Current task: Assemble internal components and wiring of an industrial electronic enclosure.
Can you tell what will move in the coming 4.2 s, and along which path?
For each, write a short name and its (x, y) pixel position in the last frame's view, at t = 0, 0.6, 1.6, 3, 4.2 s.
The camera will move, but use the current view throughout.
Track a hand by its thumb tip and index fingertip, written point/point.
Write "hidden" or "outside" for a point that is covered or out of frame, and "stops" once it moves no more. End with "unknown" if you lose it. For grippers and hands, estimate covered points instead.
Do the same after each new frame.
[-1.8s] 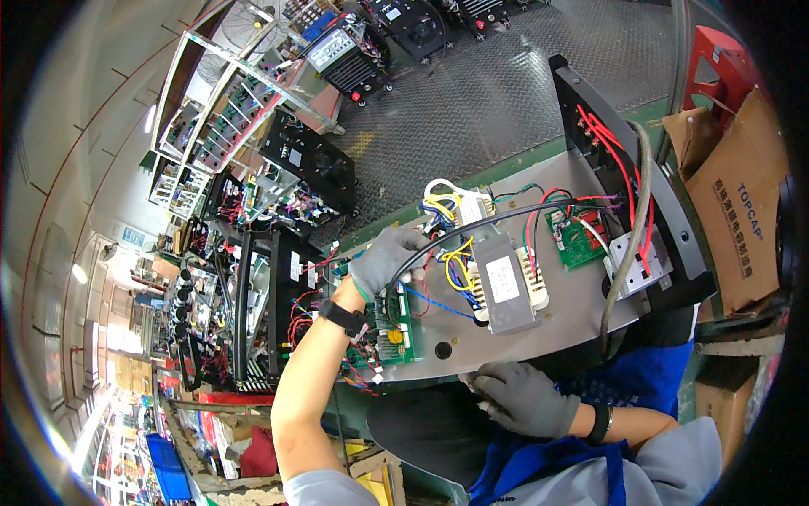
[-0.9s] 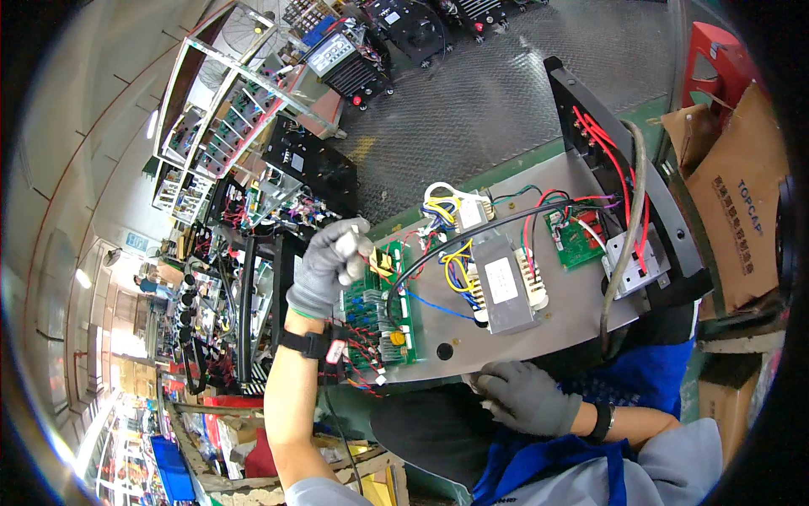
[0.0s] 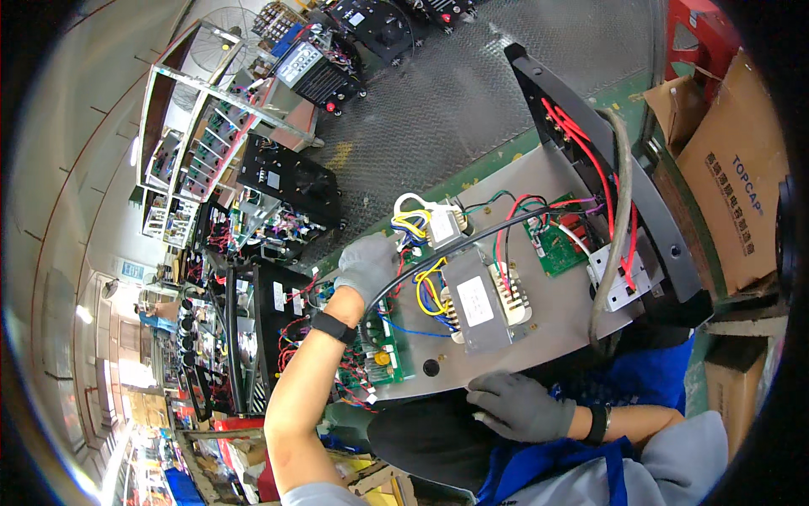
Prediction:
left hand: (391, 261)/(391, 256) (390, 259)/(390, 249) (336, 245)/(322, 238) (454, 313)/(458, 295) (538, 352)/(528, 345)
right hand: (482, 418)/(473, 399) (480, 417)/(471, 398) (691, 305)/(723, 265) (436, 299)/(440, 289) (406, 278)/(411, 287)

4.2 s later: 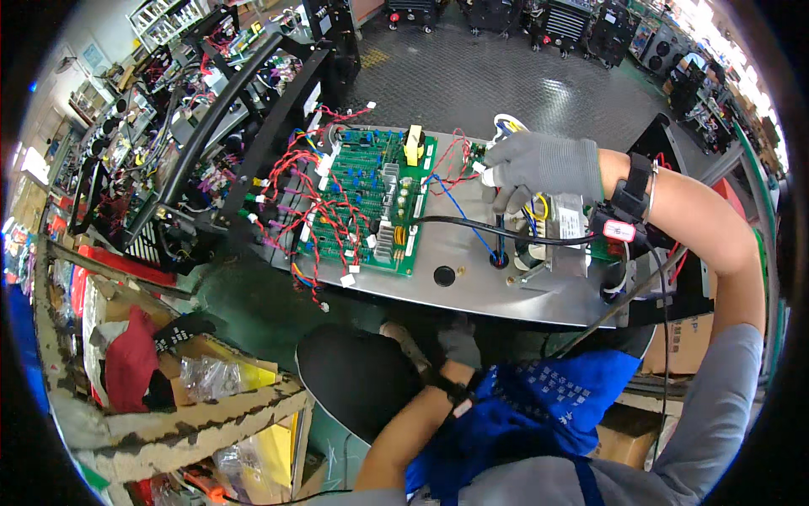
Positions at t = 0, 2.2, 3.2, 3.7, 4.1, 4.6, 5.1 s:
left hand: (472, 329)/(466, 317) (466, 297)/(470, 294) (453, 299)/(459, 291) (452, 318)/(460, 305) (464, 320)/(473, 309) (507, 346)/(506, 339) (430, 177)/(424, 154)
right hand: (500, 169)/(487, 182) (513, 160)/(508, 169) (498, 179)/(500, 186) (469, 177)/(477, 176) (498, 191)/(506, 188) (479, 191)/(475, 188) (487, 184)/(486, 176)

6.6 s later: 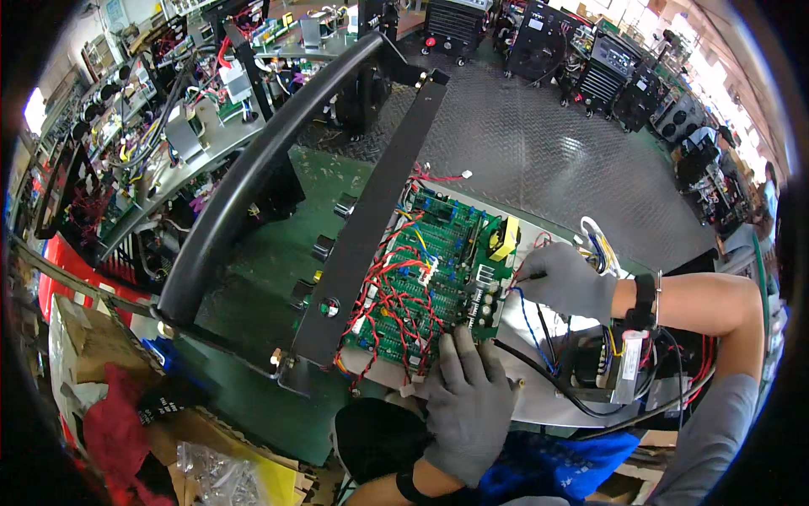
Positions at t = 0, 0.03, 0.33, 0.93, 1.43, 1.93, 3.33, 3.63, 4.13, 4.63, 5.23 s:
red and black twisted wire with white connector: hidden hidden hidden hidden hidden hidden hidden hidden (564, 333) (567, 294) (574, 290)
left hand: (511, 384)/(481, 342) (513, 385)/(482, 343) (513, 385)/(481, 350) (518, 381)/(482, 348) (525, 376)/(480, 350) (523, 377)/(479, 351) (478, 345)/(479, 306) (494, 356)/(495, 333) (468, 346)/(442, 302) (481, 342)/(450, 301) (491, 354)/(454, 312)
right hand: (526, 287)/(524, 288) (525, 288)/(524, 288) (522, 287)/(521, 286) (502, 279)/(514, 291) (494, 274)/(508, 293) (548, 276)/(548, 287) (519, 385)/(501, 374) (521, 353)/(505, 331) (550, 271)/(549, 265) (528, 262)/(532, 272) (538, 270)/(552, 279)

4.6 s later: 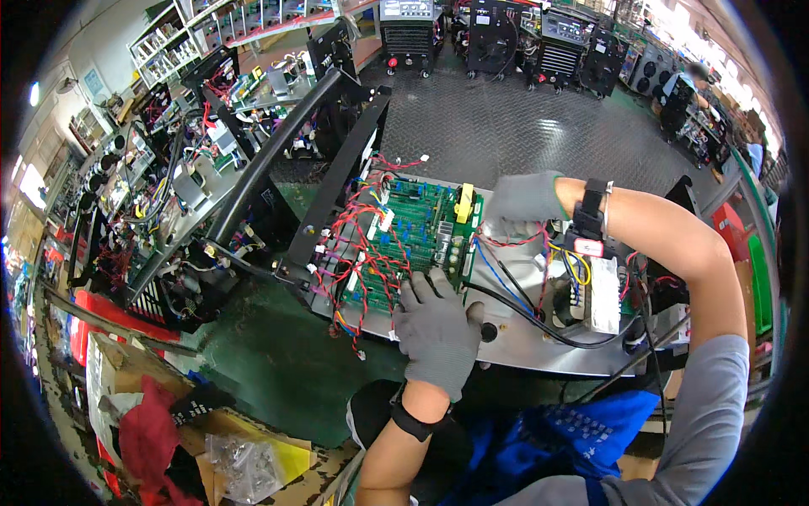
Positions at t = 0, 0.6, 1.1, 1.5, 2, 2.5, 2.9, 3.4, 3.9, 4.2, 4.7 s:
left hand: (471, 305)/(433, 272) (479, 311)/(438, 280) (480, 310)/(439, 284) (478, 313)/(439, 285) (477, 311)/(438, 285) (479, 309)/(439, 284) (482, 311)/(440, 284) (487, 307)/(442, 282) stops
right hand: (498, 227)/(506, 236) (511, 233)/(526, 238) (501, 190)/(501, 201) (501, 198)/(503, 206) (506, 233)/(501, 233) (505, 236)/(510, 236) (489, 221)/(503, 236) (494, 221)/(504, 235) (485, 224)/(498, 238) stops

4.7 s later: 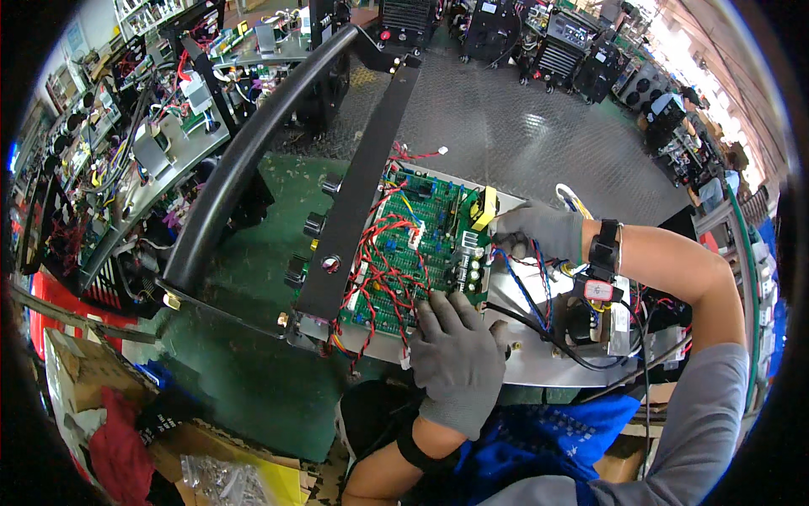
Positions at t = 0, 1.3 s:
right hand: (496, 223)/(502, 244) (509, 216)/(494, 209)

